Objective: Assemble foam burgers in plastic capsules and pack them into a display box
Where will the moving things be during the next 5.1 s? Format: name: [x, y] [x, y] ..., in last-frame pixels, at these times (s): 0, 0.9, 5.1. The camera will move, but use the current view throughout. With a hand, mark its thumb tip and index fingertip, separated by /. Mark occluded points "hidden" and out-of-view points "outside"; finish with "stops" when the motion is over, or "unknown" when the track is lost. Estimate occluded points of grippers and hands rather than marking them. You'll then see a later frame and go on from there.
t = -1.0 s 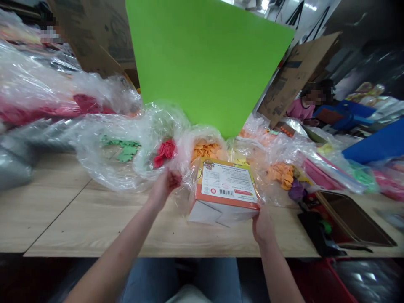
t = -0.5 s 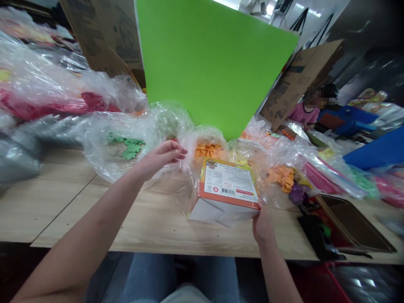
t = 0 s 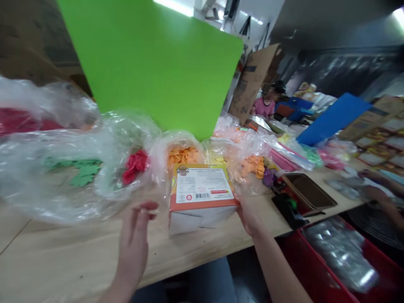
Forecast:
right hand: [235, 189]/[227, 186] [223, 195]/[226, 186] unknown

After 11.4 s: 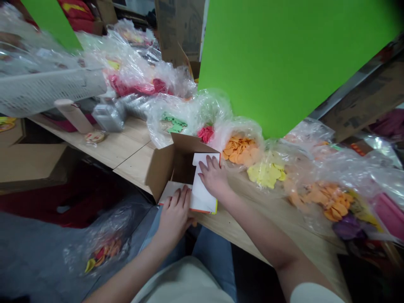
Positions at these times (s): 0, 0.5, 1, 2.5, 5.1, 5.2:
folding cardboard display box: [186, 178] [192, 185] [193, 186] [192, 180] [219, 181] [219, 181]
left hand: [192, 214]/[190, 192] [186, 207]/[191, 196] [175, 203]/[156, 194] [225, 213]/[219, 212] unknown
right hand: [201, 172]/[201, 163] [190, 161]/[190, 148] [195, 167]/[195, 150] [254, 225]/[249, 215] unknown

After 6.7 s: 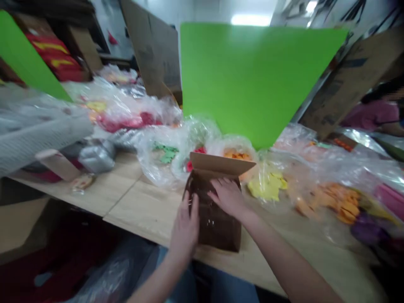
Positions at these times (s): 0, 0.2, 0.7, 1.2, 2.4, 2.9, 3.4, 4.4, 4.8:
folding cardboard display box: [216, 206] [219, 212] [221, 209] [219, 213] [106, 94] [107, 111] stops
clear plastic insert tray: [215, 215] [217, 224] [219, 228] [213, 231] [118, 114] [123, 127] stops
stack of clear plastic capsules: [98, 157] [98, 157] [98, 157] [98, 157] hidden [86, 152] [109, 157] [118, 161] [115, 170]
left hand: [197, 216]/[194, 196] [206, 228]/[203, 210] [213, 249]/[213, 230] [207, 276]/[200, 273] [125, 124]/[123, 124] [98, 155]/[65, 154] [96, 165]/[99, 167] [108, 175]/[121, 183] [101, 173]/[109, 176]
right hand: [210, 192]/[210, 184] [209, 200]/[207, 192] [218, 206]/[214, 197] [225, 241]/[223, 228] unknown

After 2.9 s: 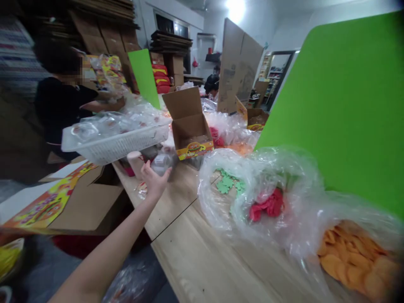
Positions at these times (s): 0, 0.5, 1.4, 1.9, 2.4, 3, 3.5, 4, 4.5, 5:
stack of clear plastic capsules: [162, 163] [175, 168] [184, 180] [177, 185] [182, 180] [186, 183] [186, 214] [198, 217] stops
clear plastic capsule: hidden hidden hidden hidden hidden hidden hidden hidden [223, 253] outside
left hand: [170, 168]/[148, 161] [164, 175]/[165, 176] [172, 195]/[181, 210] [166, 187]/[171, 191] [175, 176]/[177, 180] [170, 184]/[173, 188] [185, 236]/[184, 216] [191, 262]/[194, 252] outside/[217, 298] outside

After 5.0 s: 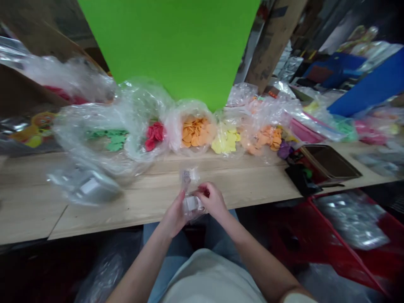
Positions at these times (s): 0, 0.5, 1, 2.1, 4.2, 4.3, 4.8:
clear plastic capsule: [191, 194] [262, 178] [284, 183] stops
clear plastic capsule: hidden [232, 180] [266, 172] hidden [262, 176] stops
clear plastic capsule: hidden hidden [248, 176] [275, 171] [246, 175] stops
clear plastic capsule: hidden hidden hidden [254, 173] [223, 179] stops
clear plastic capsule: hidden hidden hidden hidden [99, 189] [157, 179] [207, 173]
left hand: [189, 190]/[197, 186] [215, 180]/[224, 181] [237, 174]/[241, 178] [252, 201]/[257, 186] [112, 197]/[110, 197] [156, 203]/[161, 196] [101, 195]/[93, 198]
right hand: [198, 192]/[199, 188] [266, 178]/[268, 175] [256, 180]/[254, 177] [269, 181]/[267, 173] [181, 182]/[176, 179] [164, 181]/[161, 176] [196, 190]/[194, 178]

